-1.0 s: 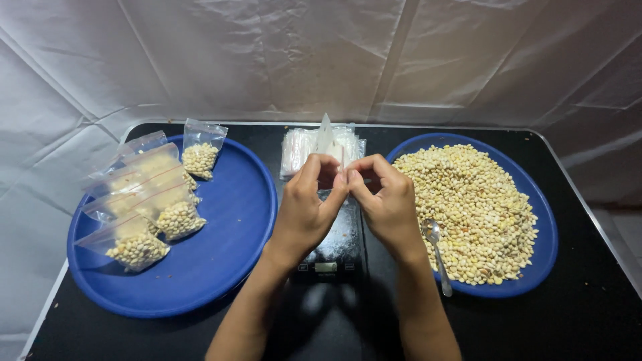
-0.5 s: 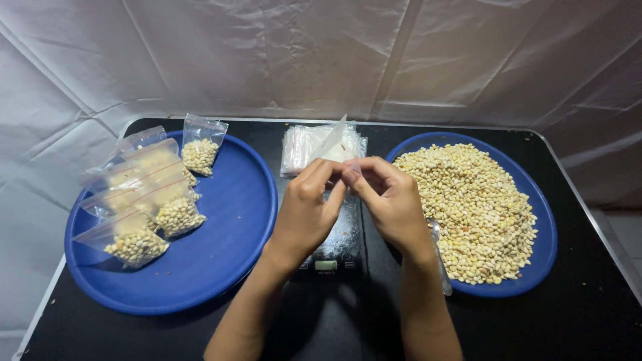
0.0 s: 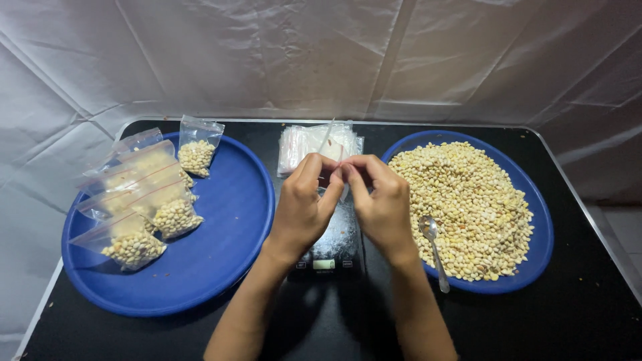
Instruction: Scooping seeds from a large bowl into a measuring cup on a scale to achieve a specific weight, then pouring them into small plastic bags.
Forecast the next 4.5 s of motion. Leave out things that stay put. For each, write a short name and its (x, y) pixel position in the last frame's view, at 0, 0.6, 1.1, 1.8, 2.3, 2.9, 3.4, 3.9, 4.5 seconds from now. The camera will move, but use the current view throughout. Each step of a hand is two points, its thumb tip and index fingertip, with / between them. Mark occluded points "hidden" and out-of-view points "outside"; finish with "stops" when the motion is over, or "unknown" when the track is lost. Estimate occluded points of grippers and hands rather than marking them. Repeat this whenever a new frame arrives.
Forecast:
empty clear zip bag: (332, 148) (323, 148) (331, 135) (313, 147) (327, 150) (330, 158) (337, 167) (345, 169) (341, 156)
left hand: (337, 170)/(336, 174) (332, 170)/(330, 174) (325, 157)/(330, 155) (330, 167)/(325, 174) (328, 164)/(321, 175) (331, 173)/(322, 182) (335, 170)/(325, 177) (329, 162)/(329, 159) (316, 151)/(314, 153)
right hand: (346, 166)/(340, 165) (343, 165)/(341, 169) (335, 163)/(332, 161) (343, 162)/(340, 163) (338, 164)/(336, 166) (337, 165)/(338, 166) (354, 162)/(355, 163) (387, 163)/(386, 160) (408, 143)/(394, 147)

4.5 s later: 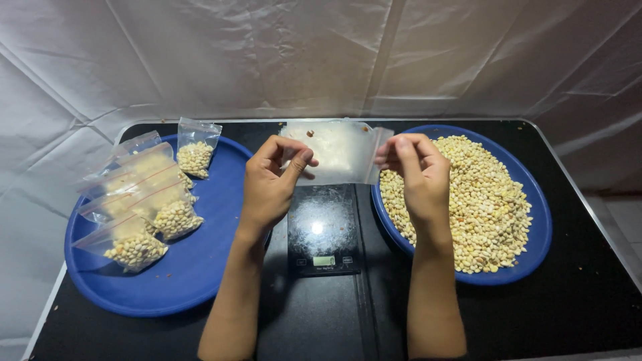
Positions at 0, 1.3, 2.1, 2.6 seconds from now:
empty clear zip bag: (336, 153) (323, 156) (327, 147) (320, 155)
left hand: (311, 149)/(309, 151) (300, 145)/(294, 145) (301, 153)/(295, 161) (292, 138)/(292, 144)
right hand: (402, 139)/(388, 143) (359, 156)/(366, 162) (373, 151)/(376, 156) (351, 165)/(357, 170)

